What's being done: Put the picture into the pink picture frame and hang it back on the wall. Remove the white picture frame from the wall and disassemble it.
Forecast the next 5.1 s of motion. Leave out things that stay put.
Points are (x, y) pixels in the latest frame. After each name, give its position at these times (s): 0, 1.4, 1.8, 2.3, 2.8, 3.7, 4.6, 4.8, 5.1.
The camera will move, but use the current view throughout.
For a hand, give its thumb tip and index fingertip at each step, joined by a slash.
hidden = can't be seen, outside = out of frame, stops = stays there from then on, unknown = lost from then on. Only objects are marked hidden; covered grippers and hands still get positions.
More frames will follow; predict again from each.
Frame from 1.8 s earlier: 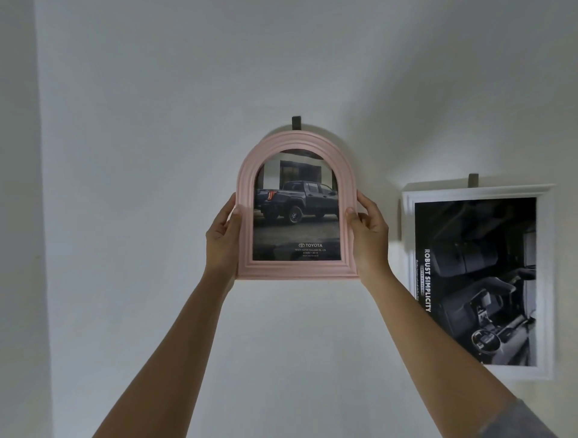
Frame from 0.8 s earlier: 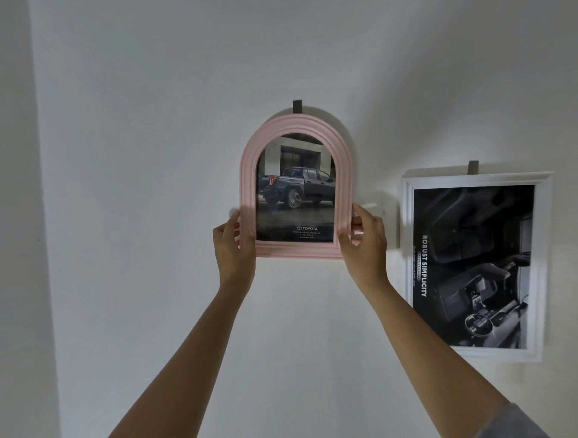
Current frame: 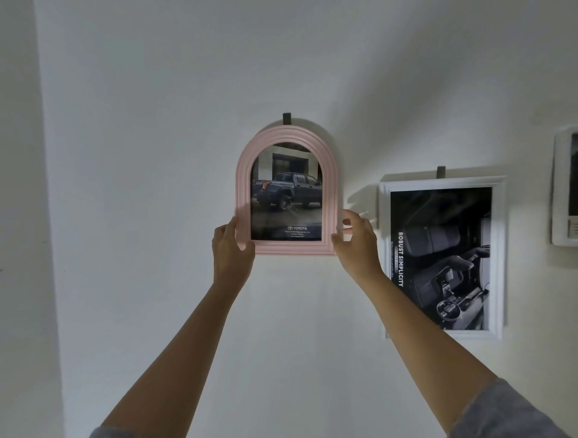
pink arched picture frame: (287, 191) (271, 193) (271, 193) (271, 193) (271, 193) (271, 193) hidden hidden hidden
small white picture frame: (567, 187) outside outside outside (499, 351) outside outside outside outside
dark truck and car interior picture: (573, 187) outside outside outside (494, 349) outside hidden hidden hidden
left hand: (251, 238)/(236, 215) outside/(570, 194) (564, 228)/(546, 200) (576, 229)/(557, 197) (424, 407)/(400, 364) outside outside outside outside
right hand: (336, 232)/(341, 209) outside outside outside (571, 421)/(565, 383) outside outside outside outside

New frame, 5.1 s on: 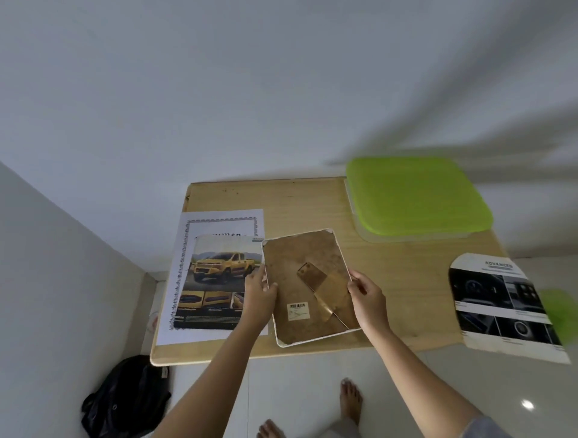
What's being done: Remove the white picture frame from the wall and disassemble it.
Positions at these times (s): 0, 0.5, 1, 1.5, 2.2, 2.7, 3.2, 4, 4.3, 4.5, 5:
small white picture frame: (310, 287) (323, 290) (319, 292) (321, 291) (319, 291) (319, 291) (320, 293) (315, 294) stops
brown frame backing board: (310, 287) (324, 290) (321, 292) (322, 290) (319, 289) (318, 287) (321, 289) (393, 300) (389, 299) (393, 300) (399, 297)
left hand: (277, 280)/(269, 259) (293, 283)/(283, 265) (298, 296)/(279, 276) (329, 346)/(280, 286) (328, 345)/(276, 284) (327, 342)/(275, 284) (324, 347)/(275, 285) (318, 346)/(277, 291) (313, 349)/(274, 293) stops
right hand: (351, 282)/(348, 270) (364, 291)/(363, 275) (355, 283)/(353, 270) (340, 254)/(340, 238) (337, 244)/(340, 236) (343, 276)/(347, 249) (348, 283)/(351, 256) (424, 292)/(429, 284) (408, 296)/(417, 282) (375, 305)/(382, 287) (377, 302)/(390, 282)

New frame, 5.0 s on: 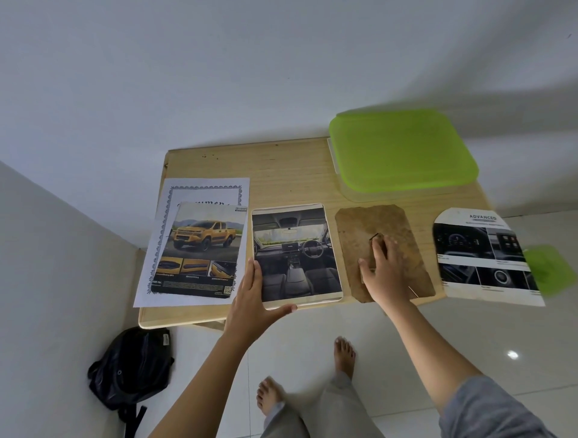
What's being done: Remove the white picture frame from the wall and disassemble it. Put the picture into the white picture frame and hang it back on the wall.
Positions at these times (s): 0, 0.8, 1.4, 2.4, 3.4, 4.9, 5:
brown frame backing board: (383, 253) (370, 252) stops
dark truck and car interior picture: (295, 254) (295, 254) (291, 254) (294, 250) (425, 253) (471, 250) (471, 250)
left hand: (298, 305)/(255, 258) (298, 304)/(253, 257) (296, 304)/(252, 258) (293, 305)/(254, 258) (409, 269)/(395, 236) (359, 238)/(352, 230) (308, 233)/(302, 221)
right hand: (362, 260)/(375, 239) (314, 280)/(324, 253) (304, 282)/(320, 256) (318, 265)/(326, 246) (475, 273)/(482, 247) (402, 235)/(406, 217) (347, 231)/(352, 212)

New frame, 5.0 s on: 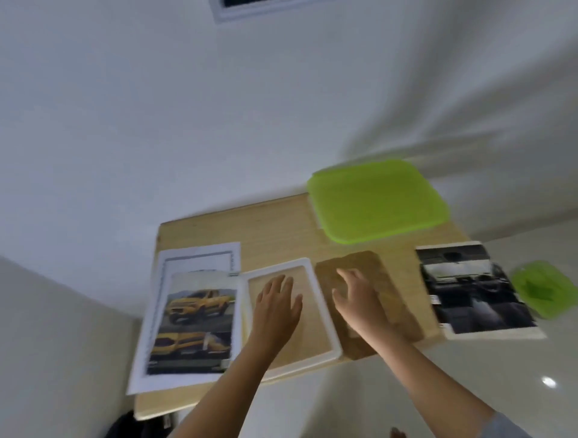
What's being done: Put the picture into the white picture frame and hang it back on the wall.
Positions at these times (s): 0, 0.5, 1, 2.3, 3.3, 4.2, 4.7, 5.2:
yellow truck picture: (195, 321) (195, 321) (196, 324) (168, 284) (251, 308) (287, 314) stops
left hand: (299, 294)/(292, 281) (173, 352)/(151, 328) (178, 356)/(153, 332) (164, 264)/(166, 242) (203, 285)/(200, 267) (287, 311)/(275, 287) (364, 311)/(354, 293) (382, 315)/(367, 291)
right hand: (337, 286)/(339, 266) (199, 345)/(220, 307) (205, 341)/(221, 314) (191, 293)/(179, 270) (278, 300)/(284, 281) (307, 321)/(306, 302) (385, 294)/(389, 274) (394, 286)/(395, 286)

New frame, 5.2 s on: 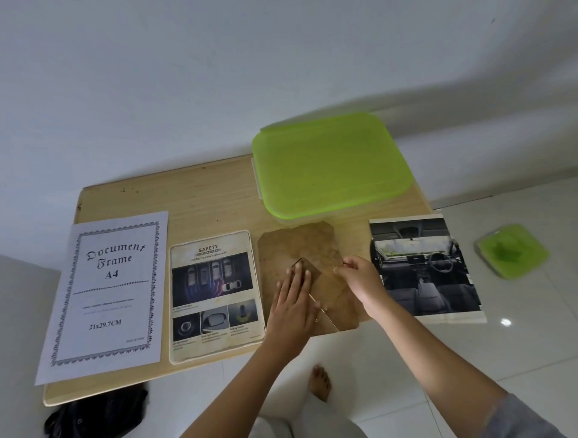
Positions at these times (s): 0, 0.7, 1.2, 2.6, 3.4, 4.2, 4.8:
brown frame backing board: (306, 279) (317, 291) (200, 304) (216, 296) (215, 291) stops
left hand: (317, 299)/(306, 271) (323, 323)/(281, 263) (200, 330)/(150, 287) (189, 316)/(168, 292) (192, 317)/(173, 284) (193, 318)/(171, 282) (197, 331)/(171, 286)
right hand: (335, 267)/(338, 265) (354, 286)/(359, 274) (230, 290)/(238, 275) (248, 290)/(253, 264) (229, 306)/(254, 261) (228, 308)/(255, 262) (225, 316)/(254, 262)

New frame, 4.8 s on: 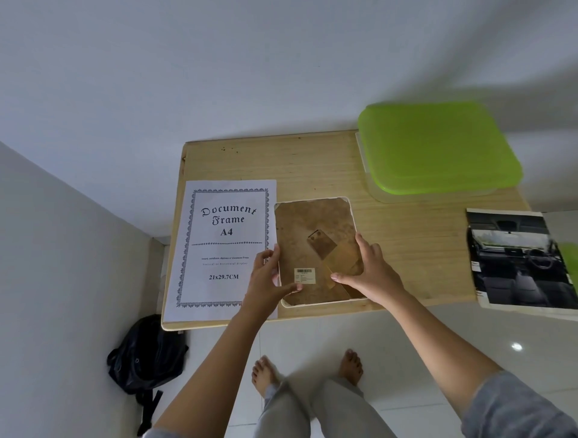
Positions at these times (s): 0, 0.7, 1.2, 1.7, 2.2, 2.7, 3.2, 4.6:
small white picture frame: (320, 251) (318, 253) (316, 253) (316, 253) (316, 253) (316, 253) (321, 254) (216, 179)
left hand: (303, 286)/(276, 242) (293, 239)/(279, 216) (307, 228)/(291, 206) (301, 228)/(286, 212) (305, 265)/(285, 242) (306, 266)/(287, 246) (306, 271)/(287, 241) (171, 146)/(141, 120)
right hand: (331, 275)/(357, 231) (338, 249)/(357, 225) (323, 233)/(328, 218) (322, 235)/(327, 217) (324, 273)/(354, 236) (329, 271)/(359, 236) (338, 272)/(356, 244) (232, 226)/(224, 195)

